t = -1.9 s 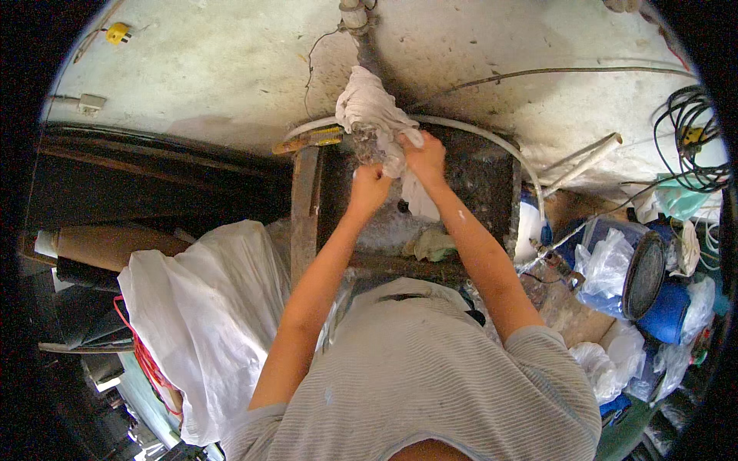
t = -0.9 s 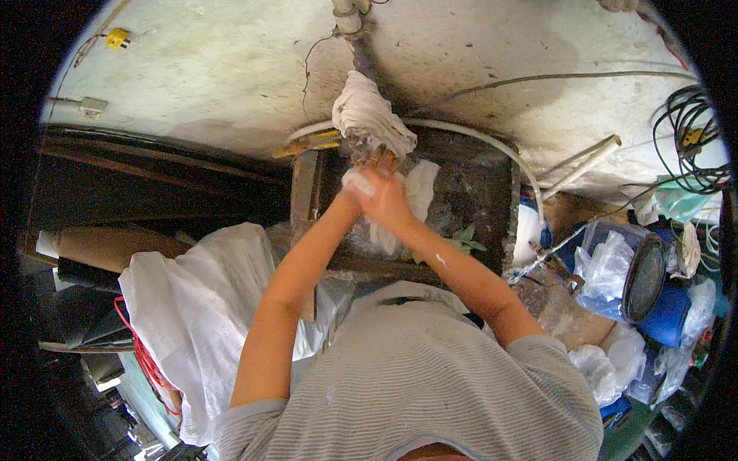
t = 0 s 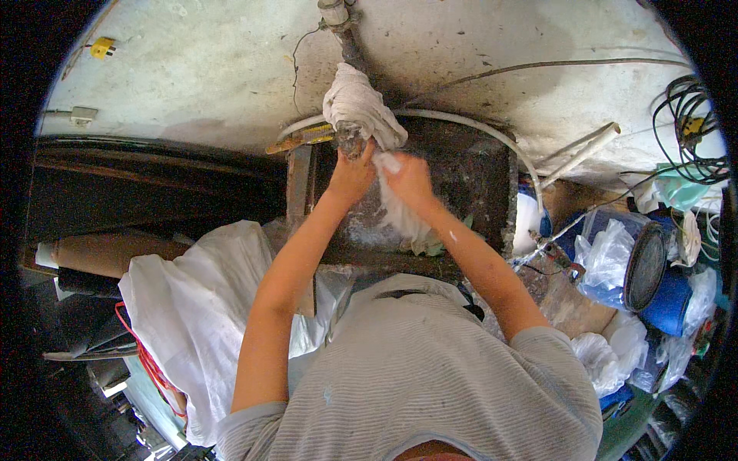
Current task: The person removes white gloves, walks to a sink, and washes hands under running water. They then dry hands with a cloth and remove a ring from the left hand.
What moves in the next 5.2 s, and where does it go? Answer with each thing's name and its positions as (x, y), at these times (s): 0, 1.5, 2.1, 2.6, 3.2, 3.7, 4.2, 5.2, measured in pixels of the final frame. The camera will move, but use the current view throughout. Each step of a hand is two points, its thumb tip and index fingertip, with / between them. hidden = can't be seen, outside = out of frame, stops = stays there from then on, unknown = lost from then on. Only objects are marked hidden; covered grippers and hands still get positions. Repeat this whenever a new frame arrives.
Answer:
wet white rag: (397, 202) (397, 185) (401, 170) (350, 180) (344, 173) (395, 185) (379, 187) (379, 179)
left hand: (368, 175)/(377, 154) (369, 187)/(376, 180) (371, 185)/(385, 174) (362, 184)/(372, 175) (361, 185)/(365, 162) (367, 170)/(364, 144) (360, 163)/(354, 145) (388, 191)/(377, 181)
right hand: (382, 169)/(390, 163) (335, 178)/(343, 169) (388, 153)/(392, 142) (358, 188)/(348, 169) (345, 193)/(341, 173) (385, 150)/(395, 141) (371, 159)/(374, 146) (356, 144)/(354, 149)

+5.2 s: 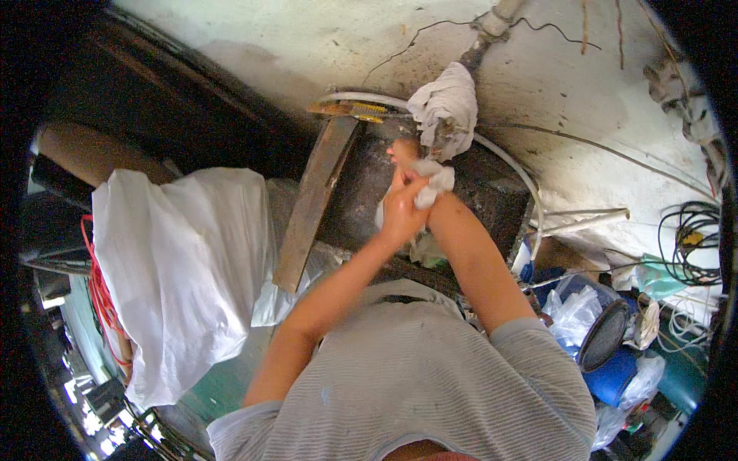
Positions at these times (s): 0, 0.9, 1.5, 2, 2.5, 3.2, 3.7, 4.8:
wet white rag: (431, 182) (406, 145) (389, 154) (447, 172) (420, 182) (427, 187) (436, 163) (449, 174)
left hand: (435, 196)/(428, 183) (410, 156)/(402, 142) (379, 133)/(387, 132) (406, 147)/(421, 140) (420, 174)/(415, 172) (433, 196)/(422, 174) (430, 164)/(415, 138) (416, 153)/(433, 149)
right hand: (398, 137)/(391, 141) (402, 138)/(400, 139) (421, 133)/(412, 123) (420, 117)/(398, 99) (446, 100)/(429, 82) (442, 127)/(427, 109) (452, 131)/(428, 118) (404, 121)/(391, 116)

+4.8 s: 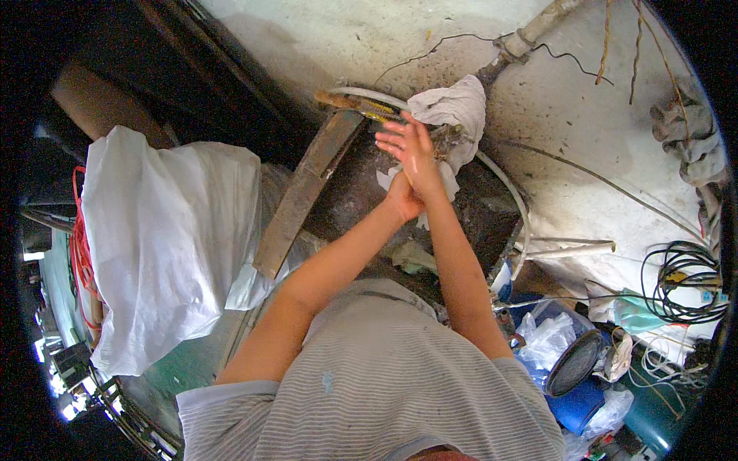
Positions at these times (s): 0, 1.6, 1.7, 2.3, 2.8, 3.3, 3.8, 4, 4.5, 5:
wet white rag: (444, 182) (415, 187) (415, 187) (422, 185) (422, 194) (410, 178) (383, 160) (392, 189) (398, 192) (401, 206)
left hand: (415, 157)/(432, 156) (410, 150)/(425, 169) (414, 153)/(424, 171) (402, 195)/(398, 165) (373, 157)/(378, 154) (420, 179)/(419, 169) (419, 160)/(411, 136) (424, 142)/(416, 116) (405, 153)/(412, 138) (402, 167)/(410, 159)
right hand: (409, 124)/(397, 117) (434, 187)/(443, 174) (436, 186)/(444, 176) (464, 181)/(457, 188) (445, 174)/(439, 175) (383, 201)/(381, 192) (403, 167)/(395, 155) (430, 118)/(405, 104) (400, 128)/(399, 116) (383, 148)/(388, 138)

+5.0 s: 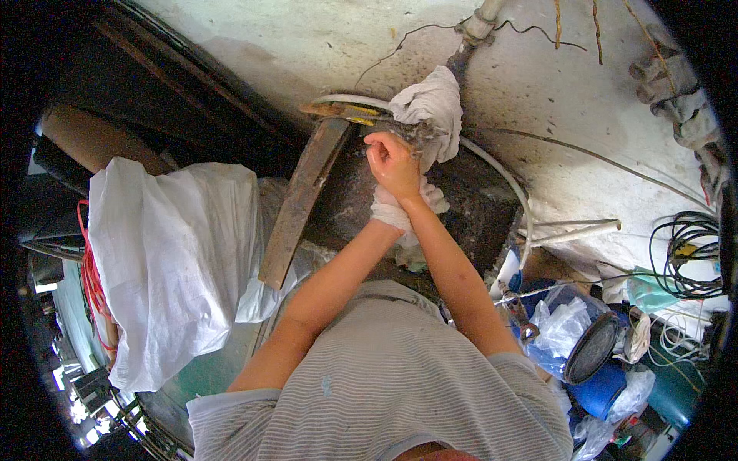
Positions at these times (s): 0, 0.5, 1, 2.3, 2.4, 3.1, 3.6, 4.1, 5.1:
wet white rag: (394, 205) (374, 186) (373, 181) (379, 190) (378, 193) (375, 189) stops
left hand: (391, 167)/(399, 158) (369, 152)/(386, 144) (368, 146)/(384, 156) (409, 168)/(421, 174) (406, 167)/(419, 174) (407, 165)/(417, 168) (400, 148)/(408, 160) (406, 170)/(415, 168) (403, 164)/(406, 169)
right hand: (367, 150)/(370, 140) (410, 164)/(387, 148) (392, 174)/(392, 151) (416, 163)/(420, 181) (412, 165)/(421, 183) (415, 164)/(412, 188) (415, 196)/(411, 164) (398, 205)/(406, 163) (411, 201)/(411, 165)

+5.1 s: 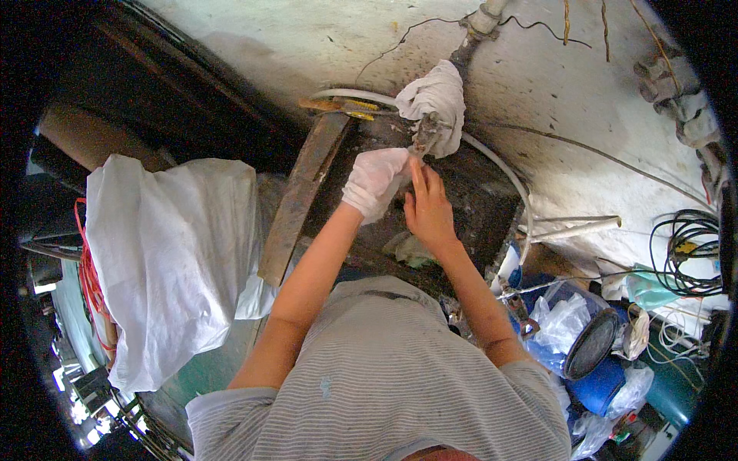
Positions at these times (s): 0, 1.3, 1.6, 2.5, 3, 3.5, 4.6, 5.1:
wet white rag: (376, 181) (374, 183) (373, 183) (373, 181) (375, 182) (369, 180) (377, 181) (364, 192)
left hand: (405, 159)/(407, 164) (402, 170)/(406, 155) (401, 171)/(404, 165) (402, 167)/(401, 165) (407, 170)/(404, 167) (397, 160)/(401, 162) (408, 159)/(416, 170) (391, 150)/(371, 131)
right hand: (412, 196)/(413, 160) (402, 199)/(400, 182) (400, 196)/(393, 182) (409, 194)/(403, 197) (409, 189)/(412, 194) (409, 190)/(406, 195) (453, 164)/(429, 187) (410, 139)/(392, 135)

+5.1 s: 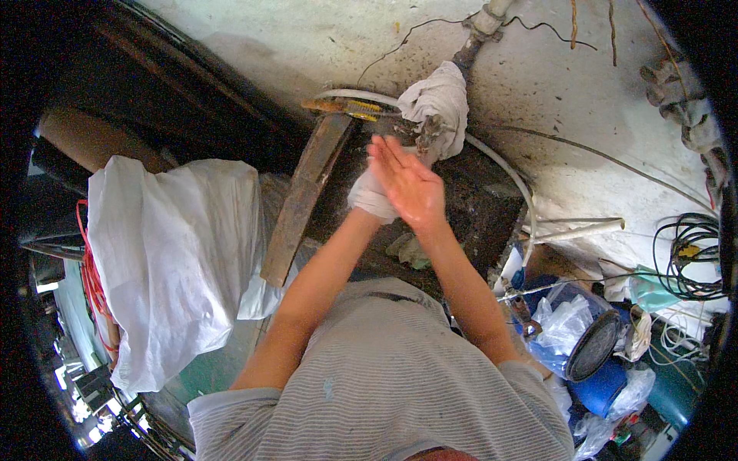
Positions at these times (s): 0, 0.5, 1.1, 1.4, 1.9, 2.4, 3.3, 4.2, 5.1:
wet white rag: (371, 194) (379, 188) (393, 189) (381, 190) (376, 178) (399, 188) (401, 169) (428, 176) (429, 185)
left hand: (400, 152)/(380, 132) (362, 134)/(359, 112) (406, 158)/(420, 154) (388, 157)/(408, 150) (384, 148)/(408, 146) (428, 173)/(424, 162) (439, 151)/(436, 144) (361, 190)/(350, 202) (405, 127)/(422, 121)
right hand: (420, 142)/(402, 137) (389, 113)/(374, 108) (392, 123)/(392, 112) (411, 174)/(394, 152) (423, 197)/(403, 177) (419, 199)/(418, 191) (369, 236)/(363, 218) (420, 140)/(435, 144) (440, 142)/(426, 126)

